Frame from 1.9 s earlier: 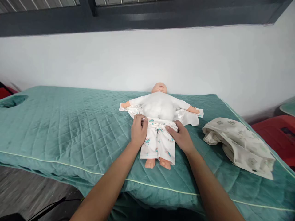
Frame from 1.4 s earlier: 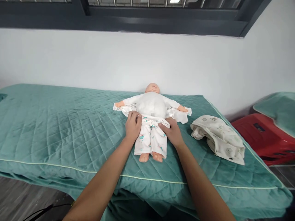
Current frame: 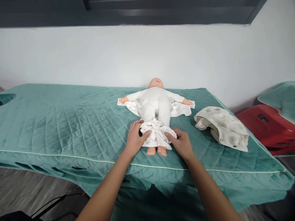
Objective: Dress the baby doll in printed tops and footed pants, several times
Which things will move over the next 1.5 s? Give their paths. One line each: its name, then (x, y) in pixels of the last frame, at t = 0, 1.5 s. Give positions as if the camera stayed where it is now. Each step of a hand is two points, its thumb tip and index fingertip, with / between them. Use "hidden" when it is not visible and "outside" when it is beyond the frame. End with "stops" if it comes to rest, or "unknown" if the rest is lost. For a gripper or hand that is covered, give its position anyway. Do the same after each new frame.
white baby pants with teal print: (157, 133) (154, 152)
left hand: (149, 130)/(146, 126) (139, 155)/(145, 142)
right hand: (166, 131)/(170, 137) (161, 153)/(169, 153)

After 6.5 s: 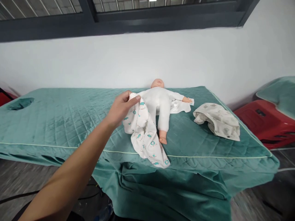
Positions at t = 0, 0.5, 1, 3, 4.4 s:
baby doll with white cloth body: (157, 98) (157, 98) (159, 97) (105, 99) (105, 99)
white baby pants with teal print: (144, 129) (138, 121) (146, 136) (141, 134) (120, 159)
white baby top with teal print: (179, 106) (179, 106) (179, 106) (159, 106) (117, 149)
left hand: (140, 96)/(134, 101) (131, 80)/(131, 77) (155, 96)/(156, 100) (136, 119)/(134, 116) (105, 154)/(103, 148)

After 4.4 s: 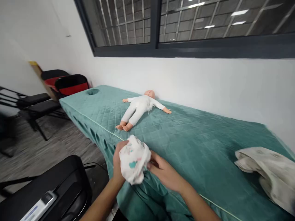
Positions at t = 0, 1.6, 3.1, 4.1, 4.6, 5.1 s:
white baby pants with teal print: (134, 161) (74, 180) (74, 180) (74, 180) hidden hidden
cream baby top with olive print: (270, 172) (270, 172) (200, 135) (188, 139) (198, 140) (197, 140)
cream footed pants with olive print: hidden hidden hidden (220, 139) (246, 160) (277, 184)
left hand: (128, 149)/(129, 143) (111, 167)/(107, 158) (188, 127)/(186, 121) (178, 122)/(178, 121) (185, 124)/(180, 119) (180, 130)/(177, 122)
right hand: (146, 162)/(142, 149) (238, 190)/(242, 174) (187, 135)/(192, 130) (217, 141)/(226, 136) unknown

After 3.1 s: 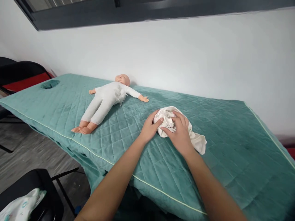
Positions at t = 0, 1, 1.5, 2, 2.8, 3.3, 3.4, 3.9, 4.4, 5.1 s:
cream baby top with olive print: (177, 124) (161, 132) (175, 135) (173, 134) (143, 172) (160, 154) (162, 148) (163, 145) (162, 139) (168, 126)
cream footed pants with olive print: hidden (200, 127) (224, 143) (251, 163) (266, 176) stops
left hand: (163, 118)/(162, 110) (152, 112)/(153, 111) (158, 115)/(155, 108) (155, 121)/(152, 112) (169, 128)/(175, 124) (126, 101)/(140, 94) (125, 100)/(136, 91) (143, 113)/(143, 106) (154, 122)/(156, 118) (165, 112)/(161, 105)
right hand: (162, 127)/(167, 120) (193, 133)/(204, 125) unknown

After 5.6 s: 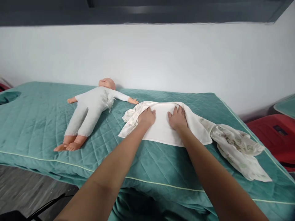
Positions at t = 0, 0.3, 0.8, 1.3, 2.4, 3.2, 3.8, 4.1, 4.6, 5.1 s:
cream baby top with olive print: (162, 124) (162, 123) (163, 121) (163, 119) (169, 121) (170, 120) (171, 121) (173, 121) (174, 119) (173, 118)
left hand: (154, 109)/(149, 107) (154, 108)/(149, 106) (154, 106)/(150, 106) (157, 113)/(149, 107) (130, 110)/(131, 110) (118, 106)/(123, 101) (127, 110)/(132, 110) (127, 109)/(132, 109) (156, 129)/(154, 120) (141, 119)/(148, 111)
right hand: (170, 112)/(177, 107) (170, 111)/(176, 106) (169, 109)/(175, 105) (167, 116)/(173, 110) (140, 106)/(141, 105) (147, 107)/(149, 105) (157, 113)/(157, 109) (158, 110)/(157, 107) (155, 106)/(156, 104) (155, 104)/(156, 102)

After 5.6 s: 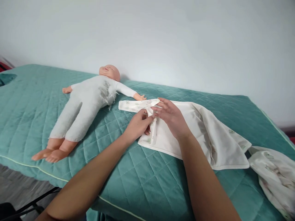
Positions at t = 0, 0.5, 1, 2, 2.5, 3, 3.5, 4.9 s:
cream baby top with olive print: (193, 133) (191, 132) (189, 131) (187, 130) (188, 130) (188, 129) (176, 130) (148, 126)
left hand: (157, 115)/(151, 117) (150, 115)/(150, 114) (151, 112)/(148, 108) (139, 124)/(147, 109) (143, 119)/(145, 112) (131, 109)/(134, 103) (150, 119)/(152, 111) (79, 90)/(89, 96)
right hand: (157, 112)/(158, 99) (156, 116)/(153, 100) (154, 115)/(150, 102) (161, 112)/(155, 108) (160, 114)/(156, 104) (158, 116)/(157, 106) (197, 117)/(199, 109) unknown

